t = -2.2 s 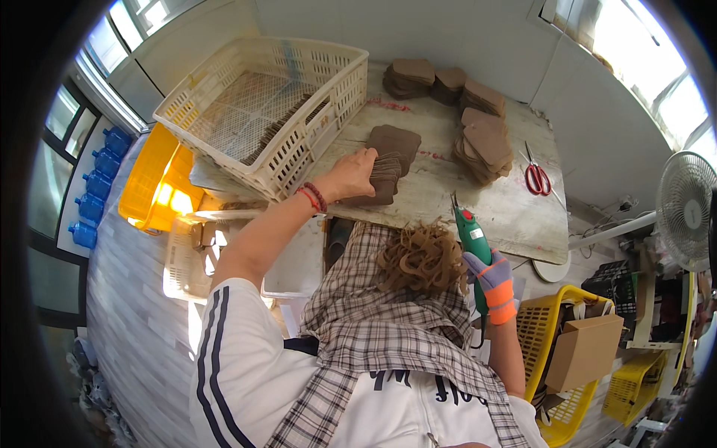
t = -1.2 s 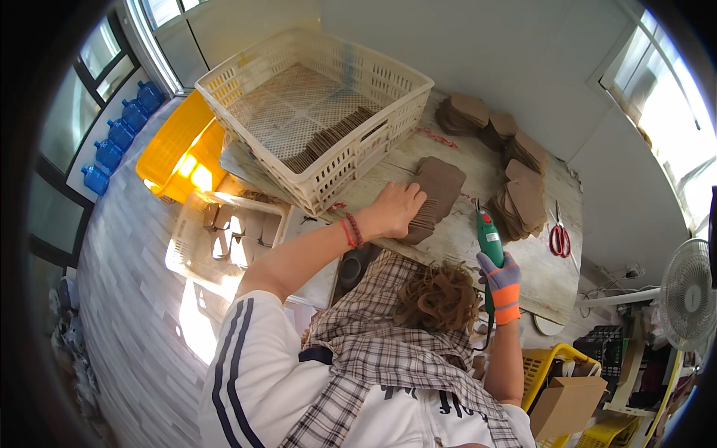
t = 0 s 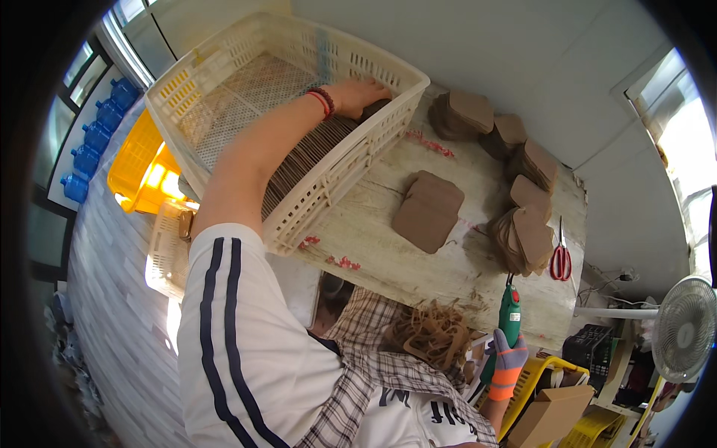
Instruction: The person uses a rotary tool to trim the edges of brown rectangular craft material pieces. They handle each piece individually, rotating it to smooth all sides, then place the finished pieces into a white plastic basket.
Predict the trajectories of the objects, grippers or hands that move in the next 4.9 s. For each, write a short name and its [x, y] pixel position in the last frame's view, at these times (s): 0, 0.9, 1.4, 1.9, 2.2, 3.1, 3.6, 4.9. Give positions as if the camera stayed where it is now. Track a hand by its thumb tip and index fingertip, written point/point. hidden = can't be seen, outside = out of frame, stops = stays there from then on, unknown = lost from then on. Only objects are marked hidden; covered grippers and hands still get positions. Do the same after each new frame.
green electric cutter: [510, 319] [503, 321] [499, 336] [491, 352] [491, 349] [485, 346] [483, 288] [493, 309]
stack of trimmed brown pieces: [374, 109] [367, 102] [364, 102] stops
small stack of trimmed brown pieces: [428, 211] [428, 211] [428, 211] [428, 211] [434, 221] [431, 237] [439, 254] [233, 160]
left hand: [366, 112]/[388, 98] [373, 122]/[382, 92] [452, 146]/[451, 136] [419, 213]/[443, 163] [413, 217]/[423, 173] [402, 219]/[412, 206] [410, 248]/[416, 228] [226, 143]/[242, 134]
right hand: [497, 332]/[503, 331] [491, 332]/[496, 331] [486, 350]/[495, 344] [478, 364]/[485, 359] [477, 362]/[484, 357] [474, 359]/[480, 354] [469, 304]/[481, 296] [482, 324]/[490, 320]

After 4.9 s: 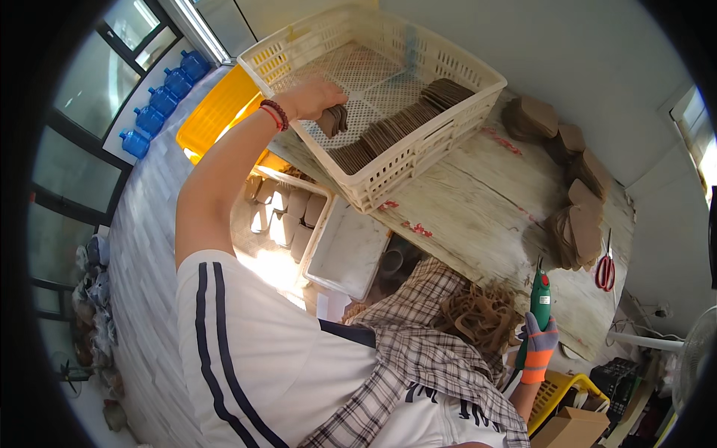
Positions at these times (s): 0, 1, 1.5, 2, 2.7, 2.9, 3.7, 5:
green electric cutter: [541, 302] [540, 308] [540, 310] [539, 313] [537, 325] [533, 330] [527, 349] [522, 354]
small stack of trimmed brown pieces: [332, 119] [328, 140] [319, 136] [322, 136] [334, 142] stops
stack of untrimmed brown pieces: [577, 233] [577, 233] [577, 233] [577, 233] [577, 233] [577, 233] [571, 250] [554, 267]
left hand: [323, 106]/[340, 102] [313, 136]/[329, 130] [335, 146]/[327, 133] [344, 142]/[323, 130] [437, 79]/[439, 76] [556, 193]/[565, 182] [574, 246]/[570, 222] [513, 269]/[533, 253]
right hand: [529, 315]/[536, 314] [530, 320]/[536, 318] [529, 322]/[535, 322] [529, 324]/[533, 324] [524, 333]/[531, 334] [520, 341]/[527, 339] [514, 358]/[520, 357] [508, 362]/[517, 362]

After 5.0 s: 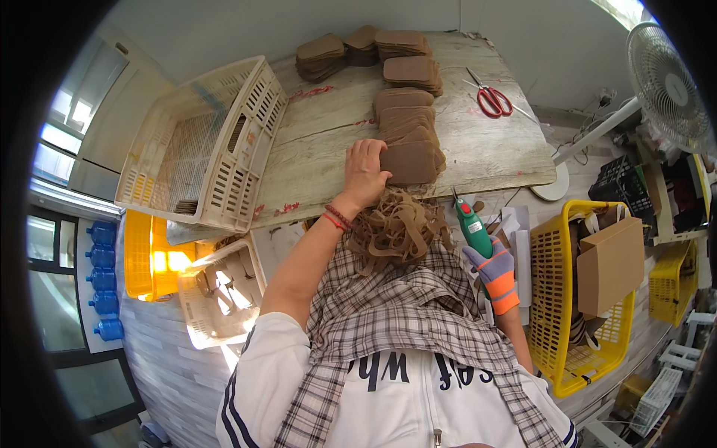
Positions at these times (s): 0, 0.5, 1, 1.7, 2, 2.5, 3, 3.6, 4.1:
green electric cutter: [475, 232] [470, 232] [448, 216] [446, 216] [449, 211] [461, 223] [444, 248] [427, 250] [414, 257]
brown rectangular piece: [408, 164] [405, 166] [354, 151] [367, 157] [382, 170] [391, 197] [375, 225] [355, 246] [332, 248]
left hand: [388, 172]/[387, 145] [385, 172]/[377, 161] [363, 168]/[353, 155] [379, 176]/[369, 162] [394, 189]/[385, 171] [389, 218]/[388, 194] [364, 241]/[373, 215] [347, 248]/[345, 233] [327, 237]/[326, 227]
right hand: [465, 249]/[480, 242] [461, 251]/[477, 241] [444, 239]/[453, 227] [440, 240]/[447, 228] [443, 237]/[449, 224] [456, 245]/[462, 234] [444, 273]/[453, 256] [430, 274]/[438, 256] [421, 282]/[426, 264]

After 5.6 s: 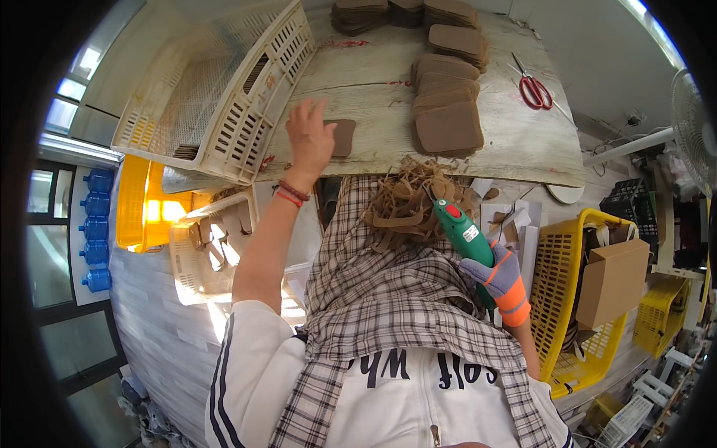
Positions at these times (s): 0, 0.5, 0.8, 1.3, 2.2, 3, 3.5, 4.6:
green electric cutter: [465, 236] [476, 238] [477, 233] [476, 228] [468, 209] [483, 202] [483, 216] [457, 231]
brown rectangular piece: [448, 128] [448, 128] [451, 128] [436, 132] [387, 120] [421, 150] [404, 167] [371, 199]
left hand: [337, 125]/[329, 101] [434, 138]/[437, 109] [432, 138]/[433, 116] [409, 132]/[402, 119] [393, 139]/[388, 127] [426, 172]/[421, 154] [396, 187]/[399, 168] [357, 188]/[353, 178]
right hand: [460, 263]/[470, 245] [469, 262]/[479, 245] [471, 256]/[480, 243] [469, 251]/[478, 238] [459, 234]/[469, 221] [471, 228]/[479, 217] [478, 247]/[484, 232] [459, 262]/[465, 242]

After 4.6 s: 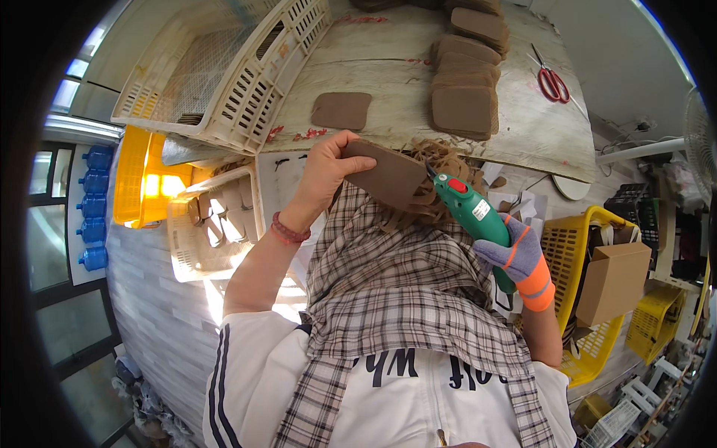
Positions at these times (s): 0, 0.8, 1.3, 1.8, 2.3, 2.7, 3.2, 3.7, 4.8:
green electric cutter: [473, 214] [453, 218] [468, 217] [487, 223] [489, 211] [475, 183] [479, 181] [491, 180] [468, 207]
brown rectangular piece: [387, 174] [394, 212] [334, 116] stops
brown rectangular piece: [463, 110] [463, 110] [463, 110] [493, 106] [465, 84] [380, 89] [410, 110] [429, 144] [385, 187]
left hand: [372, 161]/[369, 151] [393, 198]/[397, 187] [323, 109]/[319, 96] [447, 113]/[453, 85] [422, 103]/[410, 95] [393, 114]/[383, 97] [414, 134]/[405, 115] [424, 166]/[422, 145] [372, 187]/[378, 173]
right hand: [474, 245]/[480, 225] [454, 252]/[464, 229] [468, 245]/[474, 227] [482, 248]/[488, 234] [483, 235]/[490, 222] [470, 208]/[475, 204] [473, 208]/[478, 201] [485, 206]/[488, 196] [470, 236]/[477, 221]

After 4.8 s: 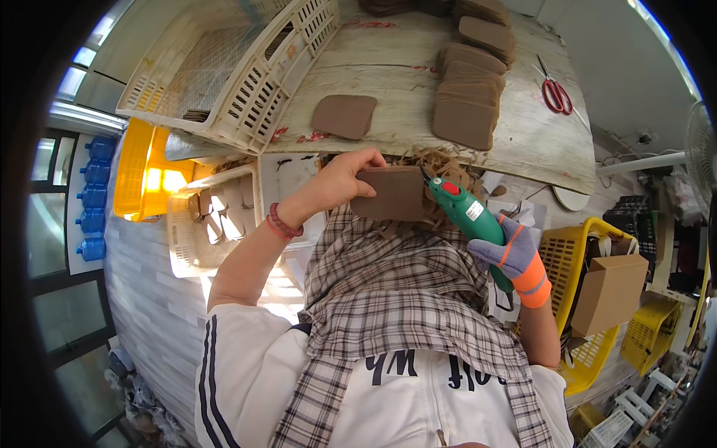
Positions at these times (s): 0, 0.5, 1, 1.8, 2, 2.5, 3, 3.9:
green electric cutter: [468, 215] [451, 221] [444, 223] [466, 232] [478, 235] [486, 232] [485, 203] [481, 186]
brown rectangular piece: [389, 193] [371, 183] [385, 208] [349, 111] [355, 110] stops
brown rectangular piece: [464, 122] [464, 122] [464, 122] [464, 122] [464, 122] [467, 130] [392, 93] [408, 117]
left hand: [374, 191]/[381, 177] [366, 168]/[366, 157] [387, 197]/[386, 186] [327, 103]/[328, 94] [361, 93]/[361, 69] [450, 125]/[458, 106] [397, 107]/[389, 89] [420, 138]/[411, 113]
right hand: [469, 244]/[477, 229] [456, 251]/[463, 232] [445, 256]/[456, 233] [464, 262]/[471, 240] [473, 263]/[481, 243] [481, 257]/[488, 243] [478, 231]/[485, 218] [473, 213]/[480, 202]

